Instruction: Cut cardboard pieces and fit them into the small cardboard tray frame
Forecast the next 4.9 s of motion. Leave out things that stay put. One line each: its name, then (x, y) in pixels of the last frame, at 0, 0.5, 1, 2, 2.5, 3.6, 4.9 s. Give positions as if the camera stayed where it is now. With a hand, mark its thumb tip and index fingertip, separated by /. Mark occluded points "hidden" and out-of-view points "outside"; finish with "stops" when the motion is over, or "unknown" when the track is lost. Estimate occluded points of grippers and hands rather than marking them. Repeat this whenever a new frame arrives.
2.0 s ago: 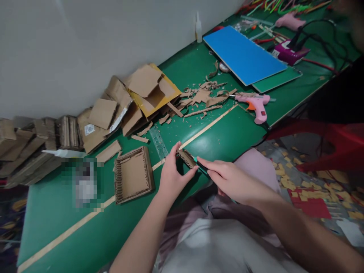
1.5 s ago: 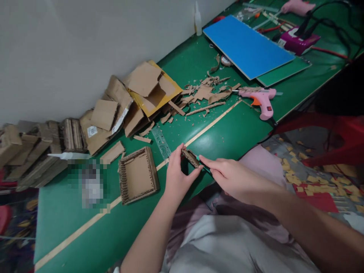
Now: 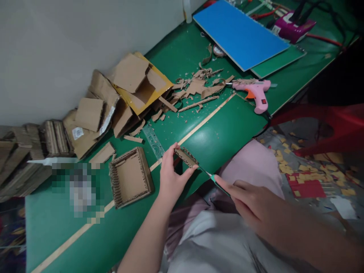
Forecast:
black and teal utility knife: (223, 187) (227, 186) (209, 133) (229, 129) stops
small square cardboard piece: (186, 158) (185, 158) (167, 148) (157, 139) (169, 142) stops
narrow corrugated cardboard strip: hidden hidden (168, 137) (168, 119) (169, 111) (161, 159) (96, 188)
left hand: (197, 165)/(178, 143) (194, 166)/(176, 145) (178, 158)/(147, 141) (151, 149)/(137, 138) (157, 148)/(139, 133) (97, 175)/(99, 174) (88, 188)/(102, 184)
right hand: (237, 198)/(215, 179) (237, 194)/(217, 176) (211, 138)/(202, 128) (167, 129)/(168, 123) (171, 123)/(171, 118) (165, 175)/(163, 170) (120, 186)/(104, 192)

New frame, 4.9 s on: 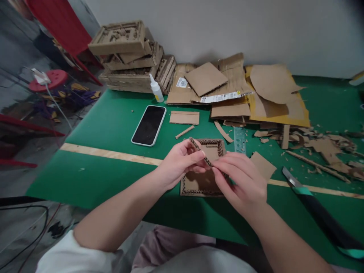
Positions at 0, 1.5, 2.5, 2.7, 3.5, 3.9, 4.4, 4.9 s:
narrow corrugated cardboard strip: (201, 153) (203, 156) (205, 158) (207, 159) (211, 155) (211, 154) stops
left hand: (210, 153)/(200, 151) (208, 156)/(210, 150) (211, 159)/(211, 142) (211, 158)/(202, 136) (211, 165)/(211, 144) (212, 167)/(210, 144) (213, 169)/(205, 149) (213, 172)/(202, 155)
right hand: (217, 172)/(211, 167) (219, 171)/(213, 167) (219, 172)/(216, 174) (217, 174)/(215, 176) (215, 172)/(211, 170) (216, 173)/(213, 172) (216, 174)/(212, 168) (215, 175)/(212, 172)

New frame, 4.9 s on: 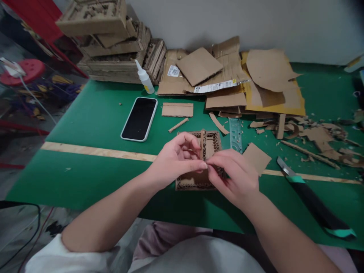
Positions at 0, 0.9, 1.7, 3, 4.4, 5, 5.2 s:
narrow corrugated cardboard strip: (204, 146) (204, 145) (206, 155) (197, 150) (205, 164) (204, 169) (203, 171)
left hand: (208, 166)/(196, 149) (207, 165)/(197, 150) (209, 160)/(206, 156) (199, 151)/(200, 146) (211, 167)/(212, 149) (210, 165)/(211, 155) (209, 162)/(210, 158)
right hand: (211, 169)/(206, 166) (210, 168)/(206, 166) (217, 156)/(216, 146) (211, 159)/(205, 148) (217, 161)/(212, 154) (216, 162)/(213, 163) (214, 164)/(212, 163)

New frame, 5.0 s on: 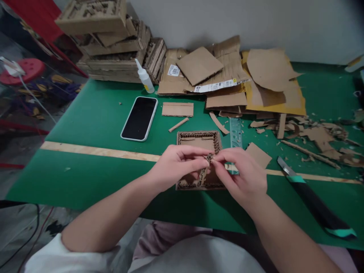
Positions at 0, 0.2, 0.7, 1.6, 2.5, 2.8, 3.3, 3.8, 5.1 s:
narrow corrugated cardboard strip: (205, 169) (204, 171) (205, 169) (204, 170) (205, 167) (206, 161) (207, 166) (208, 166) (211, 154)
left hand: (210, 165)/(212, 154) (209, 161)/(210, 158) (208, 157)/(206, 156) (208, 157)/(208, 154) (208, 160)/(208, 150) (209, 167)/(204, 154) (207, 165)/(211, 164) (206, 163)/(210, 163) (201, 168)/(212, 168)

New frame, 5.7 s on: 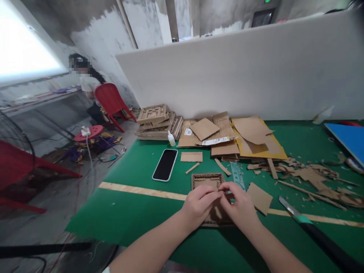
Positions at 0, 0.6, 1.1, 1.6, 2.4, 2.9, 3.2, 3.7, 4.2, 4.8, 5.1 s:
narrow corrugated cardboard strip: (219, 190) (221, 159) (222, 159) (222, 157) (221, 156) (220, 155) (220, 153) (221, 154) (222, 151) (221, 152) (219, 149)
left hand: (217, 199)/(224, 195) (222, 157)/(219, 148) (221, 156)/(222, 150) (221, 157)/(221, 151) (224, 159)/(219, 147) (224, 162)/(217, 138) (223, 160)/(217, 141) (223, 162)/(219, 142) (224, 164)/(222, 143) (224, 162)/(219, 141) (222, 160)/(217, 139)
right hand: (222, 192)/(220, 191) (227, 163)/(223, 159) (228, 161)/(222, 157) (228, 161)/(224, 159) (227, 161)/(226, 162) (229, 161)/(226, 164) (229, 162)/(225, 159) (229, 159)/(225, 162) (228, 158)/(223, 157) (228, 157)/(225, 159) (226, 157)/(222, 154)

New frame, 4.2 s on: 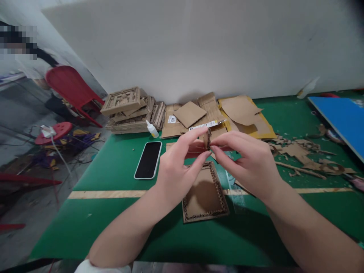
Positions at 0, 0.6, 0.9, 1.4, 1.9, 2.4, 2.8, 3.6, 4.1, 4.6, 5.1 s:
left hand: (212, 156)/(207, 130) (212, 155)/(204, 127) (209, 151)/(200, 125) (209, 153)/(202, 128) (208, 154)/(204, 129) (212, 154)/(204, 126) (211, 153)/(204, 126) (209, 155)/(208, 129) (210, 152)/(209, 128) (214, 156)/(211, 132) (217, 157)/(212, 132)
right hand: (217, 148)/(210, 148) (216, 147)/(212, 149) (214, 148)/(209, 144) (214, 148)/(210, 146) (215, 148)/(210, 145) (217, 148)/(216, 149) (216, 148)/(213, 147) (221, 151)/(221, 154) (237, 156)/(239, 159) (220, 149)/(213, 146) (220, 149)/(214, 148)

